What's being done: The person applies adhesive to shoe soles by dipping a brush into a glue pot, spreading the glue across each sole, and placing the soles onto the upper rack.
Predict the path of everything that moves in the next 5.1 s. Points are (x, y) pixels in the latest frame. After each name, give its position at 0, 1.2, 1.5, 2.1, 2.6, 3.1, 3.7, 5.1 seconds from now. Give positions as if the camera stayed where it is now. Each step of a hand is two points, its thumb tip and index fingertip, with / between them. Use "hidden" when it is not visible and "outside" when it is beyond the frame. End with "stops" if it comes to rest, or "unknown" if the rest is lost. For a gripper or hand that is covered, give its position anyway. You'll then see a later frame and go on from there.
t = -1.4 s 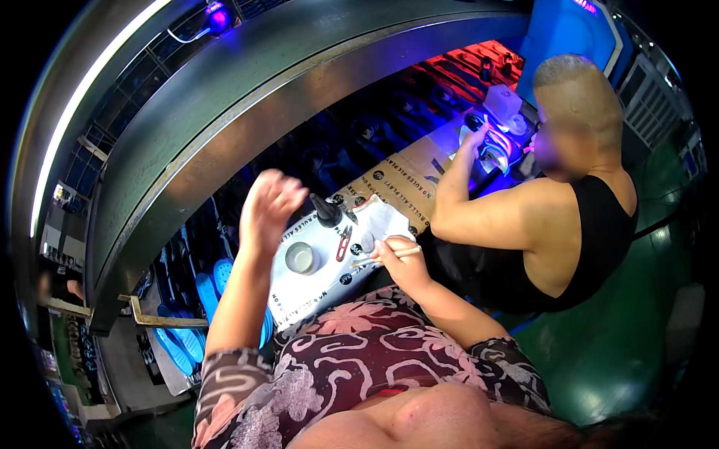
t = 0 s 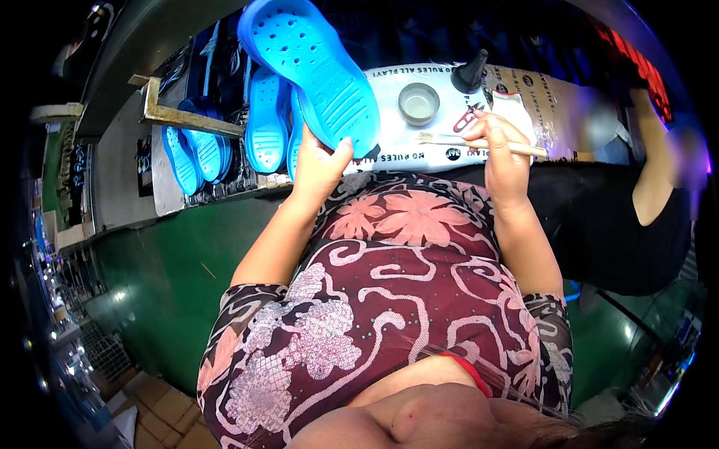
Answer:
wooden-handled glue brush: (481, 144) (436, 159) (434, 157) (463, 154) (521, 180) (491, 170) (450, 159) (427, 121)
blue shoe sole: (320, 73) (323, 78) (312, 101) (316, 96) (667, 102) hidden hidden hidden
blue shoe sole: (266, 119) (266, 119) (266, 119) (266, 119) (266, 119) (266, 119) (266, 119) (239, 103)
left hand: (350, 137)/(331, 104) (365, 136)/(345, 107) (365, 130)/(351, 110) (364, 122)/(360, 91) (548, 108)/(549, 81) (645, 262)/(673, 285) (426, 366)/(472, 445) (260, 132)/(256, 118)
right hand: (489, 118)/(468, 137) (416, 151)/(427, 153) (415, 148)/(427, 152) (444, 137)/(451, 150) (512, 156)/(502, 166) (503, 150)/(489, 162) (436, 138)/(429, 150) (432, 94)/(412, 113)

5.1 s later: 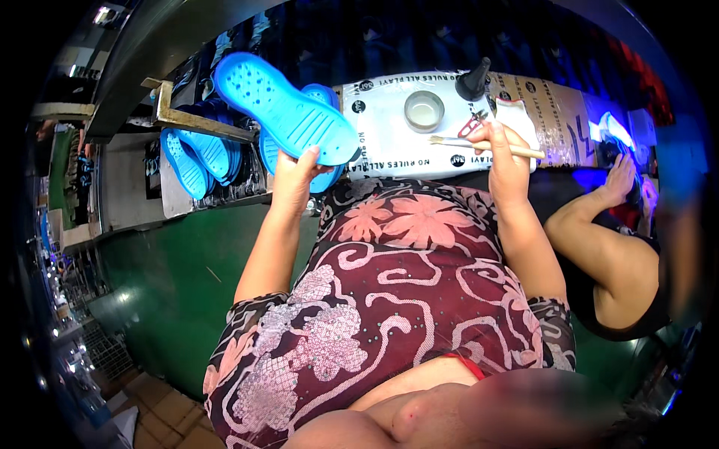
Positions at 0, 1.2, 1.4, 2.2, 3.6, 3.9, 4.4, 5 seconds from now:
wooden-handled glue brush: (486, 146) (449, 161) (451, 163) (464, 162) (455, 165) (471, 126) (438, 111) (465, 114)
blue shoe sole: (286, 112) (335, 90) (334, 97) (324, 92) hidden hidden hidden hidden
blue shoe sole: (322, 107) (322, 107) (322, 107) (322, 107) (322, 107) (322, 107) (322, 107) (288, 117)
left hand: (316, 144)/(308, 129) (361, 147)/(355, 128) (368, 149)/(357, 123) (363, 142)/(356, 113) (278, 164)/(273, 160) (295, 164)/(287, 158) (300, 174)/(283, 159) (326, 151)/(312, 130)
right hand: (493, 123)/(472, 138) (435, 150)/(432, 155) (431, 156)/(440, 161) (459, 143)/(455, 156) (469, 136)/(456, 145) (462, 106)/(455, 117) (426, 103)/(430, 108) (468, 97)/(453, 105)

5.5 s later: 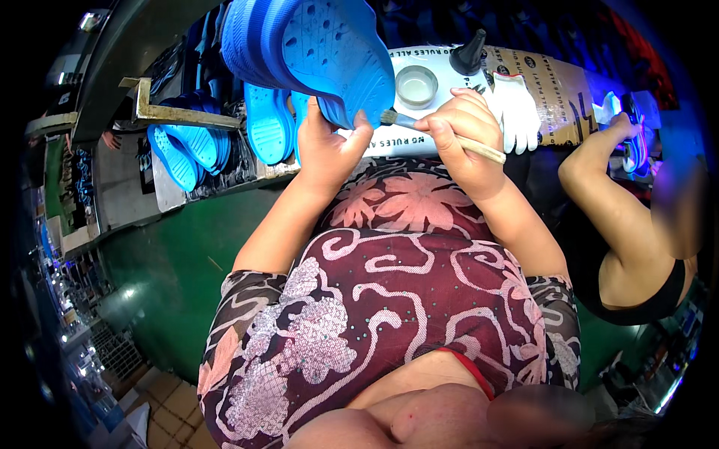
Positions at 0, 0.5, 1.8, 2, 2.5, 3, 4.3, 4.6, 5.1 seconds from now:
wooden-handled glue brush: (443, 135) (440, 134) (441, 143) (464, 135) (517, 152) (490, 140) (401, 82) (405, 77) (437, 76)
blue shoe sole: (328, 56) (328, 64) (317, 103) (285, 57) hidden hidden hidden hidden hidden
blue shoe sole: (270, 121) (270, 121) (270, 121) (270, 121) hidden hidden (247, 103) (249, 99) (264, 57)
left hand: (362, 115)/(334, 83) (363, 116)/(338, 83) (364, 126)/(362, 104) (353, 108)/(330, 78) (555, 23)/(545, 18) outside (277, 137)/(275, 126) (275, 133)/(272, 122) (294, 104)/(282, 86)
right hand: (431, 121)/(432, 129) (424, 121)/(434, 128) (416, 126)/(431, 135) (443, 116)/(453, 130) (494, 127)/(487, 141) (489, 119)/(479, 133) (387, 77)/(394, 79) (390, 70)/(399, 74) (442, 54)/(424, 68)

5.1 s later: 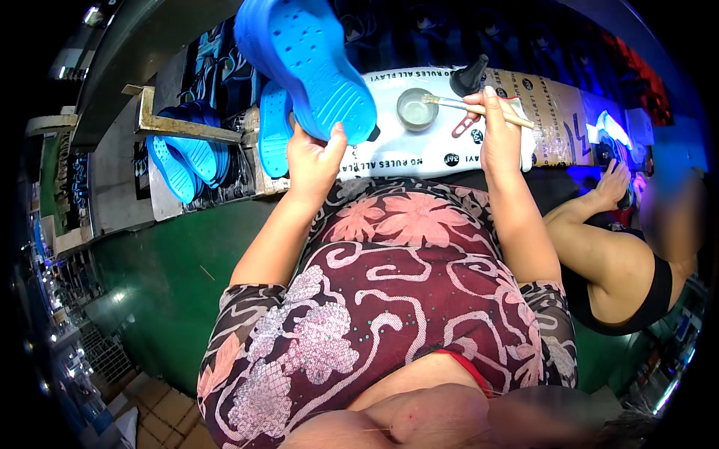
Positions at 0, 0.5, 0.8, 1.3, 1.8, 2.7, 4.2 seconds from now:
wooden-handled glue brush: (480, 110) (438, 151) (442, 149) (431, 158) (443, 167) (486, 157) (484, 155)
blue shoe sole: (315, 70) (348, 73) (350, 78) (342, 85) (348, 88) (340, 75) hidden
left hand: (339, 124)/(325, 103) (361, 136)/(349, 108) (359, 140)/(348, 112) (356, 142)/(347, 119) (360, 145)/(351, 121) (343, 161)/(340, 94) (285, 152)/(287, 157)
right hand: (487, 91)/(466, 100) (424, 135)/(425, 146) (426, 132)/(432, 144) (415, 149)/(424, 155) (420, 150)/(431, 159) (474, 142)/(473, 158) (484, 138)/(469, 149)

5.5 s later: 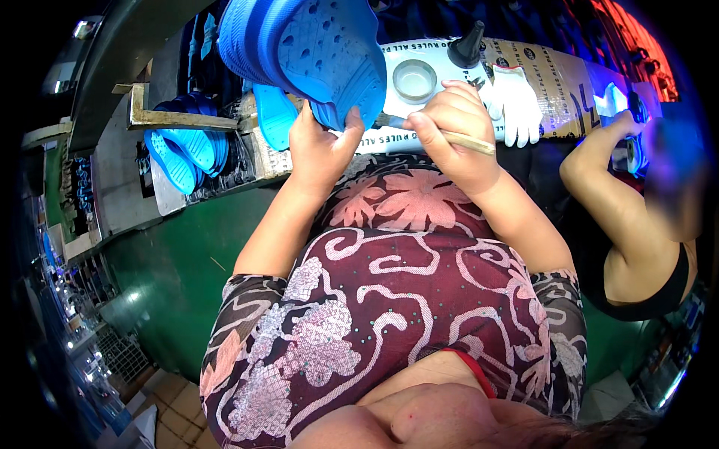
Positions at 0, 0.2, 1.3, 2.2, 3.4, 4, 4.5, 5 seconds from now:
wooden-handled glue brush: (436, 132) (446, 126) (461, 147) (494, 136) (427, 72) (423, 77) (454, 85) (401, 121)
blue shoe sole: (320, 56) (314, 56) (364, 101) hidden hidden hidden hidden hidden
blue shoe sole: (275, 114) (275, 114) (275, 114) hidden (266, 109) (296, 120) (281, 55) (298, 57)
left hand: (356, 113)/(340, 89) (353, 114)/(338, 90) (377, 104)/(367, 79) unknown
right hand: (419, 113)/(423, 126) (422, 112)/(431, 122) (418, 119)/(433, 129) (490, 115)/(481, 130) (416, 64)/(420, 66) (409, 66)/(417, 73) (454, 58)/(431, 74) (386, 102)/(389, 115)

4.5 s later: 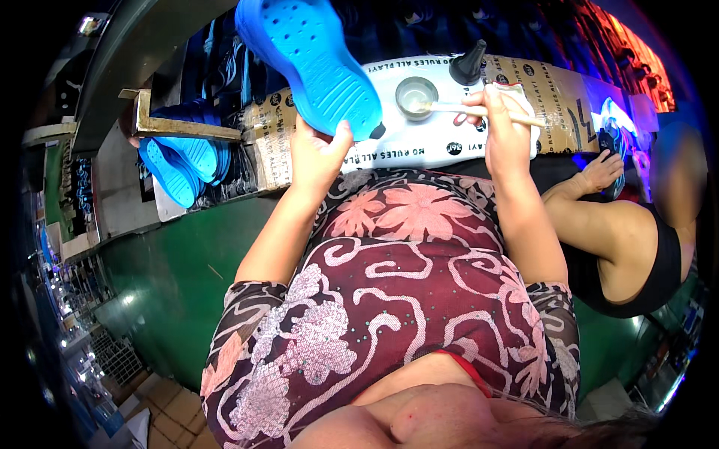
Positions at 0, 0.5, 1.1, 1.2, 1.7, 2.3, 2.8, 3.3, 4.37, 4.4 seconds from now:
wooden-handled glue brush: (483, 112) (442, 144) (454, 141) (445, 145) (453, 144) (452, 154) (494, 140) (503, 156) (241, 154) (236, 156)
blue shoe sole: (318, 67) (344, 74) (332, 82) (337, 83) (339, 88) (398, 97) (280, 23) hidden hidden hidden
left hand: (346, 123)/(329, 101) (363, 131)/(345, 102) (359, 135)/(341, 106) (361, 136)/(344, 108) (363, 133)/(348, 108) (377, 139)/(356, 114) (337, 113)/(316, 71) unknown
right hand: (486, 89)/(462, 100) (432, 127)/(430, 137) (430, 126)/(440, 135) (424, 131)/(433, 139) (431, 128)/(437, 139) (418, 136)/(429, 144) (480, 120)/(485, 137) (506, 138)/(496, 151) (246, 160)/(223, 148) (239, 165)/(221, 147)

